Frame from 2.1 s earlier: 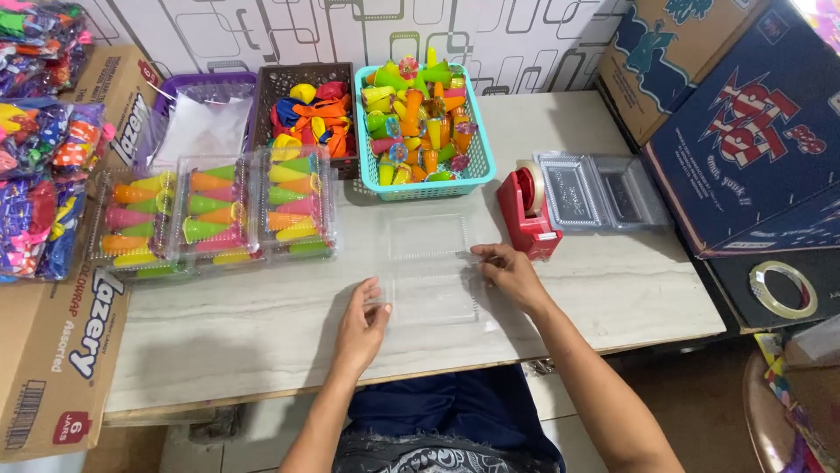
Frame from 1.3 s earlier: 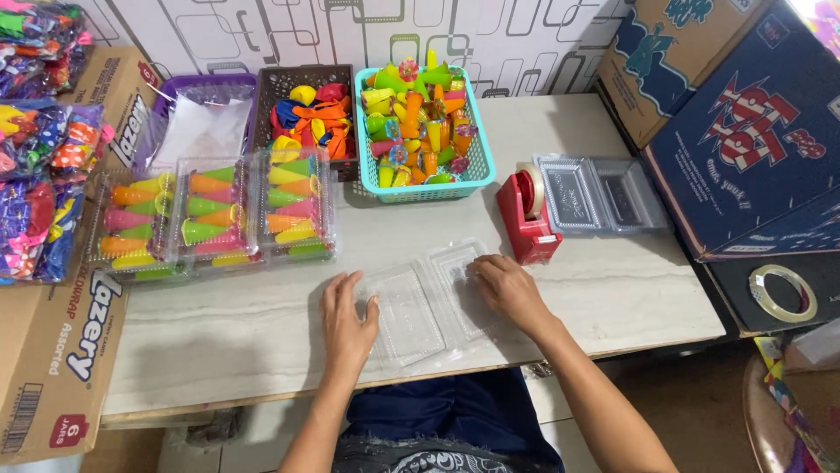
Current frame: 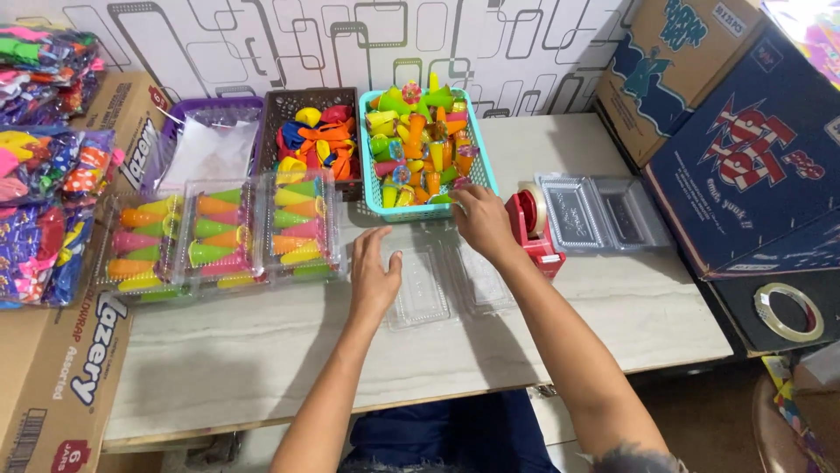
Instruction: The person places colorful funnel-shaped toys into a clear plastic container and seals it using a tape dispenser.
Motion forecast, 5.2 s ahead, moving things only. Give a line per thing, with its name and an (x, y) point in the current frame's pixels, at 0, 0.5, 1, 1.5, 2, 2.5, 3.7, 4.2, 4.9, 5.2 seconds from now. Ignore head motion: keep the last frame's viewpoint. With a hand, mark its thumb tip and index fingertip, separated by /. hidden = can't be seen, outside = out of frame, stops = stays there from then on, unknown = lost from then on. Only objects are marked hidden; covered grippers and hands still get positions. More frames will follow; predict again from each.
green cone toy with blue lid: (442, 200) (437, 189) (422, 274) (421, 312) (423, 317) (417, 314) stops
orange cone toy: hidden hidden hidden hidden hidden (433, 184) (433, 184) (432, 185) (433, 164) (432, 208)
left hand: (399, 256)/(390, 229) (398, 254)/(394, 230) (410, 286)/(416, 261) (414, 323)/(421, 306) (418, 344)/(420, 314) (409, 333)/(410, 310) (415, 194)/(422, 180) (413, 193)/(421, 178) (435, 185)/(424, 168) (420, 222)/(419, 205)
right hand: (454, 207)/(450, 195) (446, 192)/(443, 184) (440, 283)/(435, 268) (439, 321)/(435, 307) (441, 335)/(437, 316) (435, 330)/(432, 313) (452, 183)/(445, 180) (440, 192)/(429, 186) (435, 172)/(453, 160) (445, 211)/(436, 170)

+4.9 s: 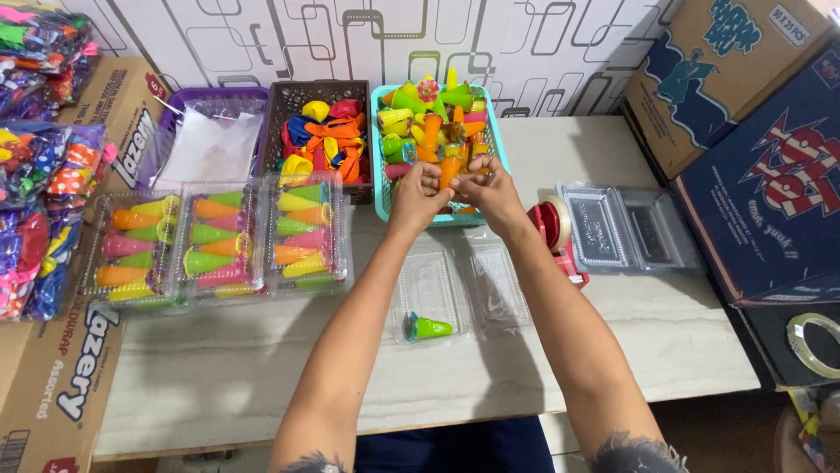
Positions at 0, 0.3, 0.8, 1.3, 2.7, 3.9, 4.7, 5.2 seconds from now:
orange cone toy: (449, 171) (446, 220) (440, 300) (440, 316) stops
left hand: (450, 194)/(438, 175) (433, 234)/(433, 216) (426, 337)/(434, 292) (421, 357)/(422, 319) (417, 355)/(426, 323) (410, 207)/(419, 197) (410, 202)/(417, 189) (413, 202)/(416, 175)
right hand: (451, 180)/(471, 167) (462, 228)/(455, 181) (461, 314)/(452, 289) (457, 331)/(454, 312) (450, 352)/(442, 317) (465, 194)/(457, 183) (442, 174)/(432, 166) (458, 170)/(451, 161)

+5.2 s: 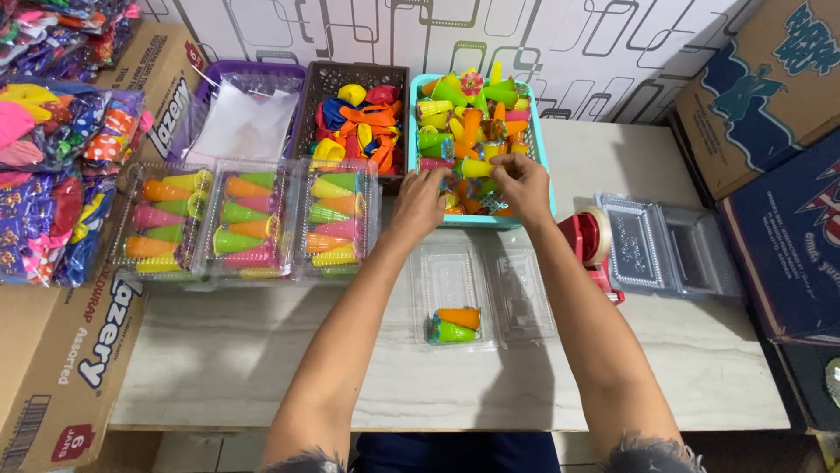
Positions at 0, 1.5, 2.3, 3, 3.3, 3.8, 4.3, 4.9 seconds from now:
yellow cone toy: (474, 168) (446, 310) (450, 298) stops
pink cone toy: (518, 201) (518, 201) (518, 201) (518, 201) (518, 201) (523, 165) (523, 167) (497, 224)
left hand: (445, 200)/(451, 173) (446, 373)/(449, 310) (441, 352)/(442, 312) (445, 216)/(459, 200) (448, 194)/(462, 184) (452, 198)/(463, 185) (451, 196)/(460, 187) (476, 223)/(488, 202)
right hand: (496, 171)/(490, 161) (461, 310)/(455, 306) (466, 343)/(467, 304) (507, 212)/(498, 203) (512, 182)/(503, 175) (505, 190)/(517, 182) (504, 194)/(508, 187) (508, 218)/(507, 210)

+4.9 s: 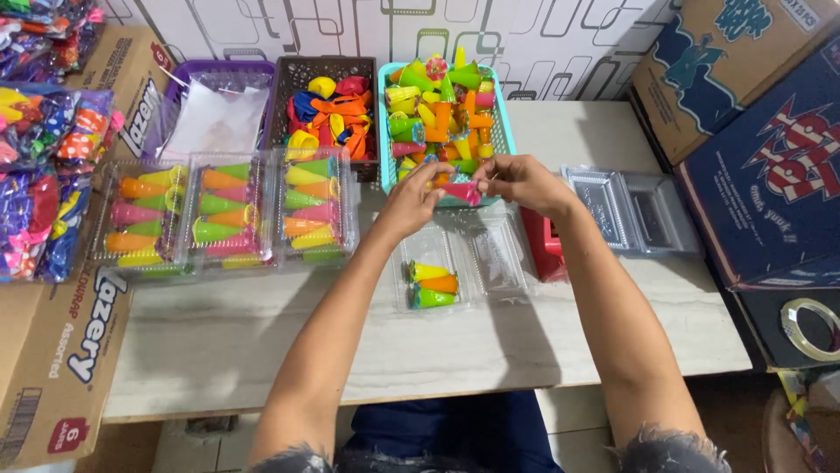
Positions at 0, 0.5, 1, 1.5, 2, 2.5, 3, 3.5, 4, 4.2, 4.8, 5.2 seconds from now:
pink cone toy: (461, 192) (445, 251) (437, 261) stops
orange cone toy: (484, 151) (484, 151) (484, 151) (484, 151) (484, 151) (484, 151) (484, 151) (484, 151) (480, 156) (481, 161) (437, 234) (421, 252)
left hand: (445, 197)/(455, 176) (434, 252)/(438, 245) (418, 276)/(418, 265) (437, 306)/(429, 258) (428, 314)/(429, 266) (435, 305)/(431, 252) (412, 193)/(427, 175) (415, 192)/(426, 175) (415, 192)/(425, 178) (415, 193)/(424, 179) (415, 221)/(433, 212) (397, 249)/(416, 239)
right hand: (474, 189)/(473, 181) (445, 263)/(447, 244) (444, 270)/(445, 254) (443, 312)/(438, 252) (445, 317)/(437, 261) (449, 302)/(441, 247) (490, 188)/(478, 181) (498, 170)/(490, 152) (479, 170)/(483, 161) (477, 164)/(478, 156) (440, 244)/(434, 218) (418, 253)/(416, 241)

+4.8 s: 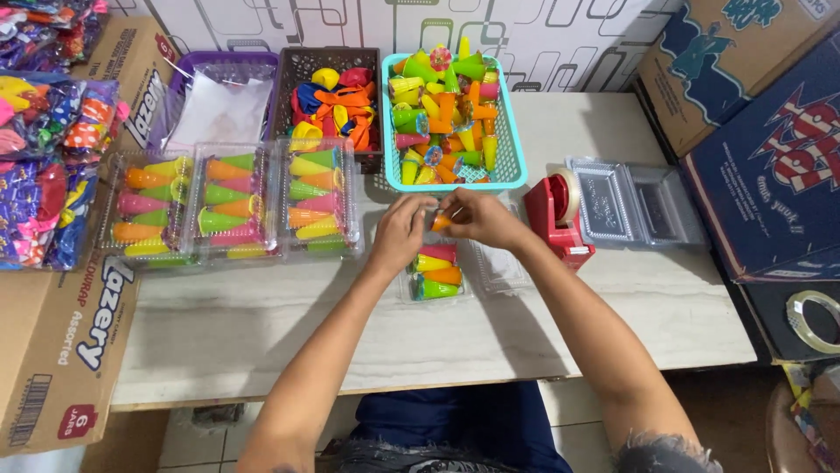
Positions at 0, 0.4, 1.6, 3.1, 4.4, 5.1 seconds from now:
orange cone toy: (442, 219) (427, 237) stops
left hand: (419, 212)/(437, 202) (401, 240)/(420, 230) (433, 318)/(428, 238) (437, 298)/(433, 241) (420, 178)/(429, 159) (419, 176)/(430, 159)
right hand: (444, 234)/(439, 208) (422, 244)/(420, 232) (450, 306)/(441, 244) (444, 293)/(439, 243) (491, 160)/(482, 156) (489, 157)/(485, 148)

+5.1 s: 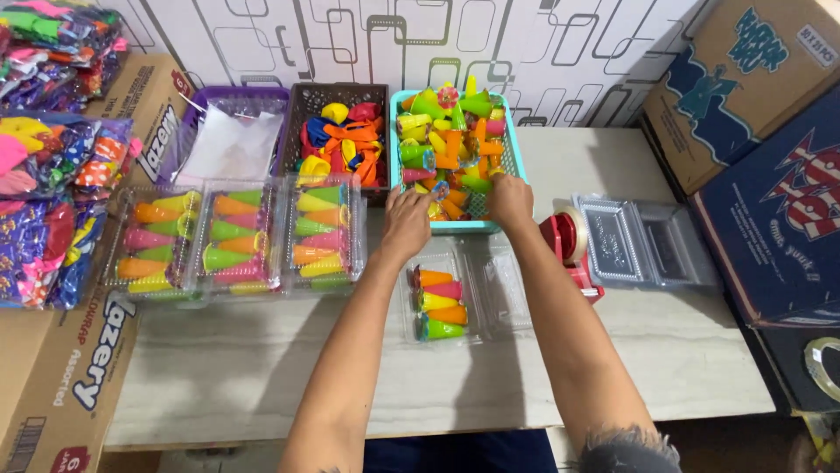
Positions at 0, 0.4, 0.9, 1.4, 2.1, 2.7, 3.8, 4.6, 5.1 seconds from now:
green cone toy: (475, 184) (471, 205) (439, 264) stops
left hand: (424, 213)/(435, 196) (422, 218)/(436, 196) (418, 275)/(430, 256) (420, 274)/(426, 264) (421, 275)/(427, 264) (418, 267)/(430, 254) (430, 214)/(427, 214) (417, 215)/(431, 199) (413, 213)/(426, 189)
right hand: (495, 194)/(491, 185) (487, 219)/(484, 205) (458, 263)/(454, 259) (450, 271)/(444, 264) (448, 271)/(442, 264) (460, 250)/(452, 243) (483, 204)/(476, 204) (463, 201)/(456, 197) (437, 206)/(434, 201)

